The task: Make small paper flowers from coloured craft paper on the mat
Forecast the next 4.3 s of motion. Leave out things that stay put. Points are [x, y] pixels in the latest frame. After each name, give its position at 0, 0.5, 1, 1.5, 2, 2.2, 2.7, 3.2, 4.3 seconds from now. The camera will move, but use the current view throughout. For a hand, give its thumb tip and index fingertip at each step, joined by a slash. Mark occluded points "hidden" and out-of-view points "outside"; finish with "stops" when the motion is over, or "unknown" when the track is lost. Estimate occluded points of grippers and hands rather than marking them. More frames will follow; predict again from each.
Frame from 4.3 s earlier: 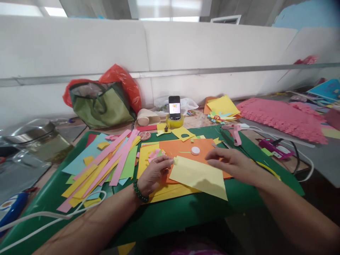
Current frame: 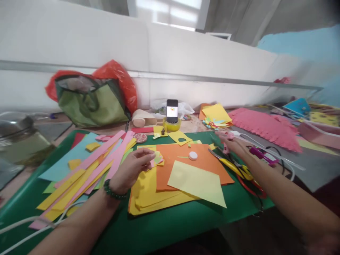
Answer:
small pale yellow paper petal: [157, 154] [153, 153] [152, 151] [153, 153] [147, 152] [148, 154] [150, 157] [151, 158] [153, 158]
left hand: [159, 155]/[153, 157] [156, 152]/[150, 154] [154, 151]/[149, 153] [156, 154]/[151, 157] [141, 154]/[145, 151] [139, 159]/[145, 155] [141, 161]/[149, 159] [145, 164]/[151, 166] [145, 165]/[151, 167]

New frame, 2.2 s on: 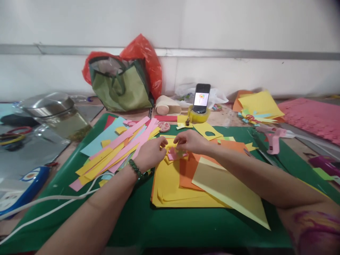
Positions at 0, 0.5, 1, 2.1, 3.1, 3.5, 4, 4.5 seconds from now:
multicoloured paper flower: [176, 154] [176, 154] [176, 155] [176, 154] [172, 155] [176, 154] [176, 154] [184, 159]
left hand: [162, 148]/[167, 145] [163, 151]/[172, 150] [168, 154]/[173, 157] [167, 155]/[172, 158] [161, 145]/[168, 141] [159, 140]/[162, 134] [166, 160]/[169, 141] [181, 164]/[182, 152]
right hand: [178, 148]/[174, 146] [178, 148]/[174, 147] [179, 148]/[175, 147] [182, 152]/[182, 156] [183, 158]/[181, 160] [203, 150]/[195, 150] [222, 189]/[214, 182] [223, 202]/[212, 195]

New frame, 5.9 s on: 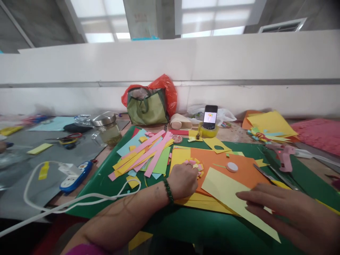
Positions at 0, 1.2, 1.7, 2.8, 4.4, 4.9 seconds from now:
pink hot glue gun: [283, 154] [283, 154] [283, 154] [283, 154] hidden [316, 138]
left hand: [195, 179]/[195, 176] [209, 193]/[201, 191] [209, 193]/[200, 190] [189, 146]/[188, 150] [191, 150]/[186, 153] [192, 155]/[187, 159]

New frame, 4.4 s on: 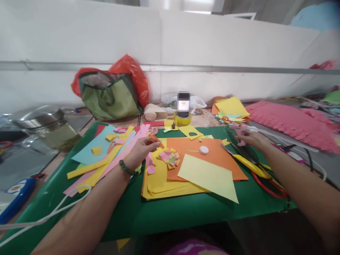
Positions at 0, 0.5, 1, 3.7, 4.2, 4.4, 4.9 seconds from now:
pink hot glue gun: hidden [259, 117] [196, 145] hidden [262, 113] [250, 118] [224, 130]
left hand: [164, 142]/[159, 146] [166, 147]/[162, 152] [163, 165]/[161, 167] [156, 172]/[157, 177] [157, 172]/[156, 175] [159, 169]/[158, 171] [167, 151]/[162, 156]

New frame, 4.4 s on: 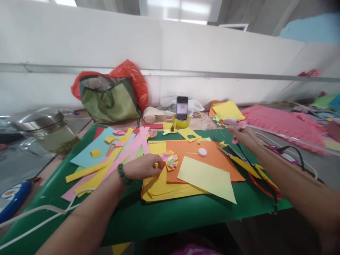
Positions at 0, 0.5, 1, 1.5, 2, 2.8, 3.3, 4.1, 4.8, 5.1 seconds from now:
pink hot glue gun: [247, 121] [222, 133] stops
orange paper strip loop: hidden [158, 146] [159, 147] [165, 148] [166, 149] [167, 149] [168, 142] [159, 139] hidden hidden
left hand: [159, 171]/[159, 174] [167, 153]/[162, 158] [164, 154]/[164, 141] [166, 155]/[164, 133] [158, 158]/[164, 157] [162, 163]/[168, 163] [155, 149]/[160, 148] [166, 145]/[161, 149] [184, 167]/[178, 168] [183, 160]/[174, 164]

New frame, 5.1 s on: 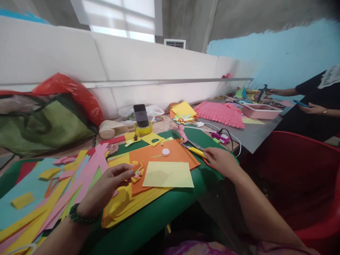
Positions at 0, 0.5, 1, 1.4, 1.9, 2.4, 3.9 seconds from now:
red-handled scissors: [206, 160] [206, 160] [206, 160] [206, 160] [208, 160] [213, 152] [216, 183]
left hand: [138, 170]/[133, 176] [134, 165]/[127, 170] [131, 165]/[125, 168] [131, 163]/[125, 169] [132, 166]/[126, 170] [132, 166]/[127, 171] [134, 169]/[130, 172]
right hand: [205, 154]/[204, 157] [220, 144]/[216, 146] [224, 147]/[221, 148] [218, 158]/[212, 153] [221, 159]/[213, 154] [226, 160]/[220, 154] [212, 178]/[203, 170]

